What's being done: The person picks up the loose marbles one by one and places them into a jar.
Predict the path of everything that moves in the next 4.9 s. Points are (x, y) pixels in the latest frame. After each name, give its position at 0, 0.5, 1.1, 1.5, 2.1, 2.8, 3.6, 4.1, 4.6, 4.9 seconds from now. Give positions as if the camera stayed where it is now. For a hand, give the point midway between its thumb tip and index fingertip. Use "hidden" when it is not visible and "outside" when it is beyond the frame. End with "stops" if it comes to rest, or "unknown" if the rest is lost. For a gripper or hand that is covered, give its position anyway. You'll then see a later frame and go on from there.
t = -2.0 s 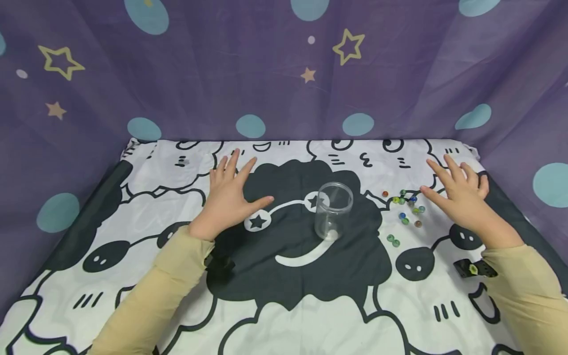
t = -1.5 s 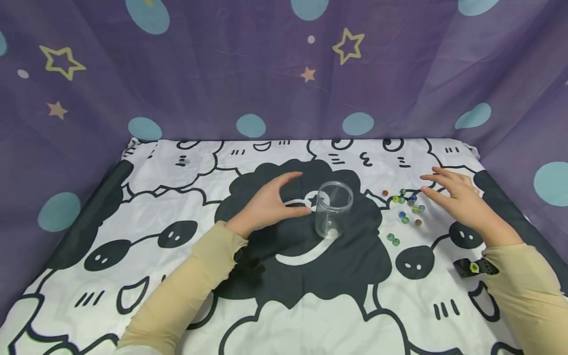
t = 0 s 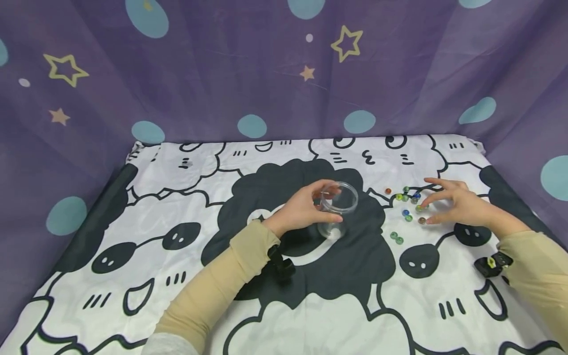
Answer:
brown marble: (422, 221) (422, 221) (422, 221) (423, 221) (420, 212) (412, 200) (402, 198) (395, 196) (385, 194) (377, 191)
right hand: (418, 217) (414, 225) (414, 225) (415, 224) (413, 215) (405, 202) (397, 201) (388, 200) (378, 198) (370, 195)

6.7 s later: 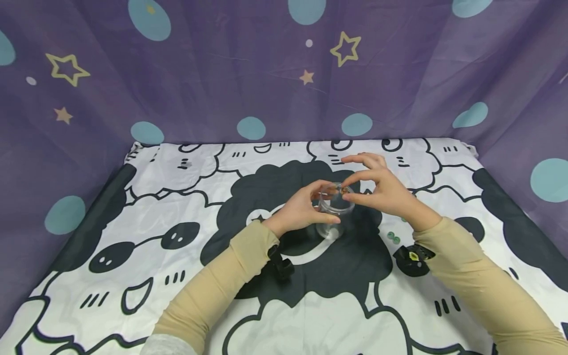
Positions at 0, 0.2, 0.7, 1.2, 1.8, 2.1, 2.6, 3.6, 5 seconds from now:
brown marble: (344, 190) (340, 202) hidden hidden hidden hidden hidden hidden hidden
right hand: (337, 194) (338, 194) (341, 194) (352, 192) (366, 193) (376, 197) (393, 203) (420, 199) (414, 208)

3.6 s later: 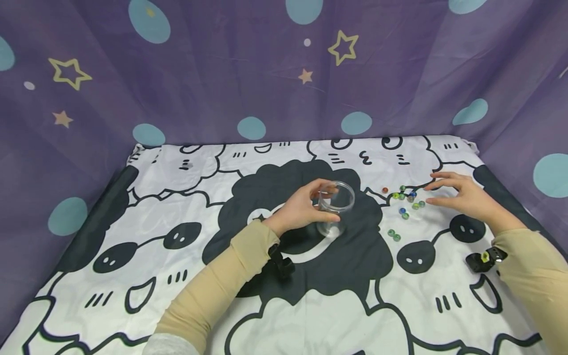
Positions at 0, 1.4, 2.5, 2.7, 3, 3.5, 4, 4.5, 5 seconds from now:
pale blue-green glass marble: (422, 204) (422, 204) (423, 204) (422, 201) (424, 193) (424, 183) (414, 181) (403, 183) (393, 180)
right hand: (420, 197) (414, 206) (416, 206) (417, 202) (420, 195) (418, 186) (410, 185) (398, 186) (388, 185)

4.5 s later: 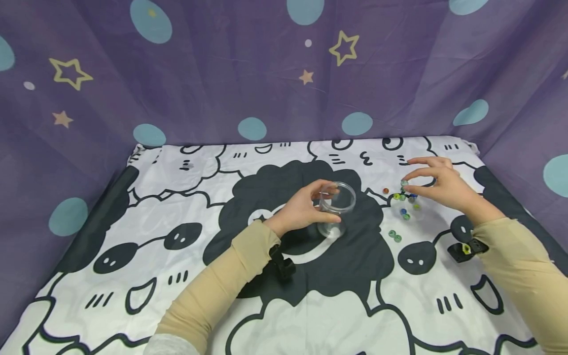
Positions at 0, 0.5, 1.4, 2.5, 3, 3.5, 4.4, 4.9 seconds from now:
pale blue-green glass marble: (404, 183) (394, 181) (367, 183) hidden hidden hidden hidden hidden
right hand: (399, 186) (389, 185) (363, 187) (342, 191) (350, 190) (362, 188) (391, 185) (401, 185)

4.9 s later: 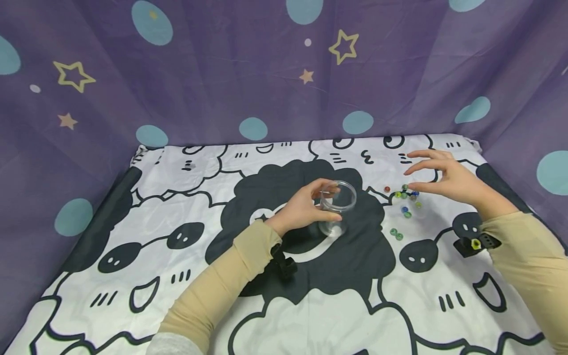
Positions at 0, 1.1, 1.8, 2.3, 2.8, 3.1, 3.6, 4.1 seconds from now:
yellow-green glass marble: (418, 204) (418, 204) (418, 204) (417, 204) (419, 205) (420, 203) (420, 200) (420, 193)
right hand: (402, 183) (415, 205) (413, 209) (412, 206) (413, 207) (415, 206) (415, 203) (414, 195)

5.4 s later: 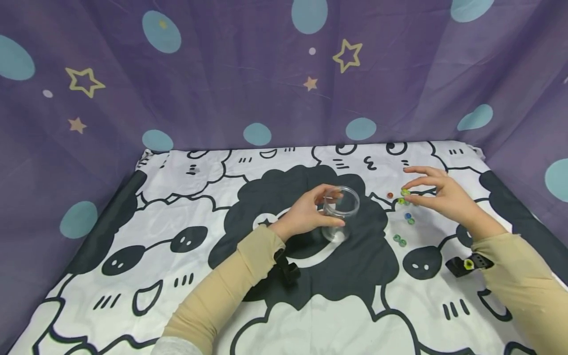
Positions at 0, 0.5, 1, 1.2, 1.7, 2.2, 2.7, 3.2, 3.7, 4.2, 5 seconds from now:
yellow-green glass marble: (406, 192) (389, 193) (366, 191) (360, 191) (354, 192) hidden hidden hidden hidden hidden hidden
right hand: (397, 195) (382, 196) (361, 195) (354, 195) (348, 195) (352, 193) (370, 186) (386, 180) (398, 180) (411, 180) (413, 194)

